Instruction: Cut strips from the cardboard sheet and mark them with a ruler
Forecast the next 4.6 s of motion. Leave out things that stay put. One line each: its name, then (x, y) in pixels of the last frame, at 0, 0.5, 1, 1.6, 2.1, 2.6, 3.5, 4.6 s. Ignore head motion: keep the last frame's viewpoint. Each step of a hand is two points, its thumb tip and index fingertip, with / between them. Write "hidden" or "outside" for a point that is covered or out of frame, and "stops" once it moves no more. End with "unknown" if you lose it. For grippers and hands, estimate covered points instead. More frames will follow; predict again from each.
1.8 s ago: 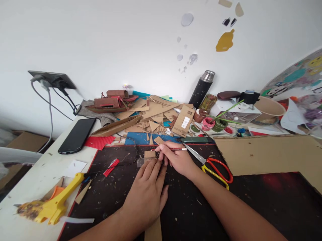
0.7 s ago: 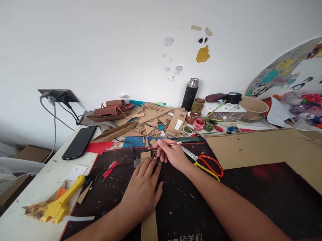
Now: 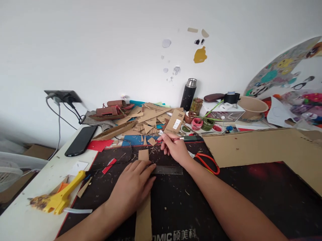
red pencil: (171, 139) (169, 141) (168, 141) (167, 142) stops
clear plastic ruler: (161, 170) (158, 169) (153, 190) (151, 180) stops
left hand: (151, 175)/(156, 166) (127, 179)/(142, 170) (126, 172)/(138, 168) (133, 163)/(142, 154) (143, 176)/(147, 162) (144, 176)/(146, 163) (143, 175)/(147, 163) (142, 175)/(149, 161)
right hand: (161, 133)/(158, 141) (158, 136)/(156, 143) (157, 137)/(155, 145) (156, 138)/(154, 145) stops

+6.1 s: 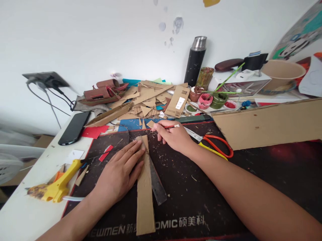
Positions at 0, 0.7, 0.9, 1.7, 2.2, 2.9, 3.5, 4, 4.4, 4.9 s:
red pencil: (166, 127) (164, 132) (163, 133) (161, 135) (162, 141) (162, 147) (163, 144) (167, 133) stops
clear plastic ruler: (151, 169) (151, 169) (151, 169) (152, 170) (152, 169) (152, 169) (150, 171) (149, 178) (151, 181) (167, 166)
long cardboard strip: (145, 183) (145, 183) (145, 183) (145, 183) (145, 183) (145, 183) (145, 183) (145, 183) (144, 183) (156, 176)
left hand: (142, 161)/(147, 149) (143, 161)/(146, 150) (143, 161)/(146, 150) (143, 160)/(147, 150) (143, 159)/(147, 149) (143, 160)/(148, 149) (142, 160)/(146, 152) (140, 159)/(142, 154) (140, 193)/(154, 175) (168, 179)/(167, 160)
right hand: (154, 124)/(153, 133) (148, 127)/(148, 138) (148, 129)/(148, 139) (146, 132)/(145, 140) (146, 136)/(150, 146) (143, 143)/(151, 155) (143, 139)/(151, 154) (149, 126)/(153, 141) (151, 123)/(153, 139) (151, 123)/(153, 139)

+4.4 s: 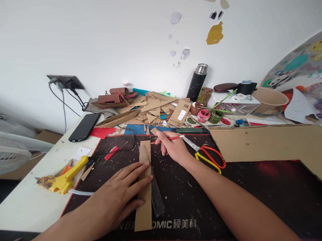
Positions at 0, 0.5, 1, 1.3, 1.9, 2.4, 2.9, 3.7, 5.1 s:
red pencil: (171, 139) (170, 139) (170, 139) (169, 139) (166, 140) stops
clear plastic ruler: (151, 182) (166, 171) (158, 179) (149, 179) (175, 184) (168, 188) (158, 183) (150, 178) (150, 176)
long cardboard strip: (144, 184) (155, 179) (158, 177) (146, 177) (169, 180) stops
left hand: (140, 193)/(155, 176) (166, 182)/(166, 165) (162, 183)/(165, 172) (147, 180)/(154, 170) (175, 210)/(176, 183) (168, 202)/(170, 186) (145, 178)/(162, 172) (142, 168)/(155, 164) (141, 166)/(152, 164)
right hand: (157, 130)/(156, 144) (157, 130)/(157, 144) (157, 130)/(156, 144) (156, 130)/(156, 144) (153, 134)/(153, 142) (154, 133)/(153, 141) (151, 136)/(152, 144) (152, 135)/(152, 142) (153, 133)/(153, 142)

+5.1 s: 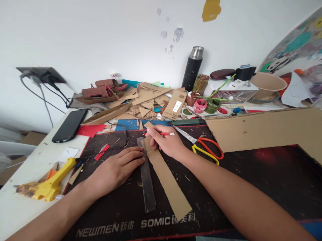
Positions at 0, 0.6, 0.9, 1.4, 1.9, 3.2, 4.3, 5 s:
red pencil: (160, 134) (160, 134) (160, 134) (160, 134) (163, 132) (163, 135) (161, 139) (159, 145)
right hand: (146, 128)/(147, 137) (146, 128)/(147, 138) (146, 128)/(146, 138) (146, 128)/(147, 138) (149, 125)/(150, 138) (148, 128)/(149, 140) (146, 132)/(150, 145) (142, 140)/(149, 156)

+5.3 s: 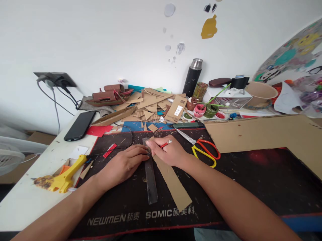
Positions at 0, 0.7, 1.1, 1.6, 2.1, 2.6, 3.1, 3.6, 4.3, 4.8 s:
red pencil: (162, 147) (171, 134) (176, 129) (177, 128) (175, 128) (177, 129) (172, 131) (171, 132) (172, 132) (174, 131)
clear plastic ruler: (149, 170) (152, 168) (142, 173) (168, 174) (171, 170) (145, 127) (150, 140) (153, 146) (140, 141) (150, 156)
long cardboard strip: (168, 173) (168, 173) (168, 173) (168, 173) (168, 169) (136, 147) (140, 159) (146, 164) (159, 167) (161, 167)
left hand: (142, 159)/(152, 160) (138, 157)/(146, 157) (137, 159)/(146, 159) (161, 178)/(168, 161) (160, 170)/(163, 164) (148, 136)/(134, 141) (151, 146)/(138, 150) (153, 155)/(140, 157) (138, 146)/(136, 149) (136, 153)/(148, 149)
right hand: (147, 141)/(153, 156) (158, 125)/(157, 138) (163, 119)/(162, 132) (165, 118)/(163, 131) (164, 120)/(162, 131) (164, 119)/(160, 131) (156, 125)/(160, 135) (155, 128)/(161, 138) (156, 127)/(159, 137) (161, 122)/(162, 133)

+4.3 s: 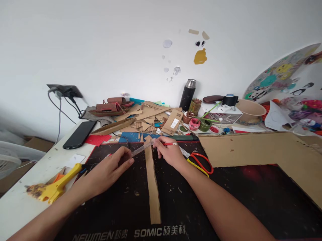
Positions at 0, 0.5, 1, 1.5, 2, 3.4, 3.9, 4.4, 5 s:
clear plastic ruler: (135, 152) (144, 167) (145, 179) (145, 175) (145, 177) (154, 167) (152, 168) (150, 170) (148, 173)
left hand: (133, 157)/(131, 160) (131, 164)/(143, 160) (139, 172)/(150, 166) (137, 170)/(148, 164) (136, 170)/(148, 164) (140, 169)/(151, 161) (141, 170)/(154, 163) (145, 170)/(152, 159) (145, 173)/(150, 162)

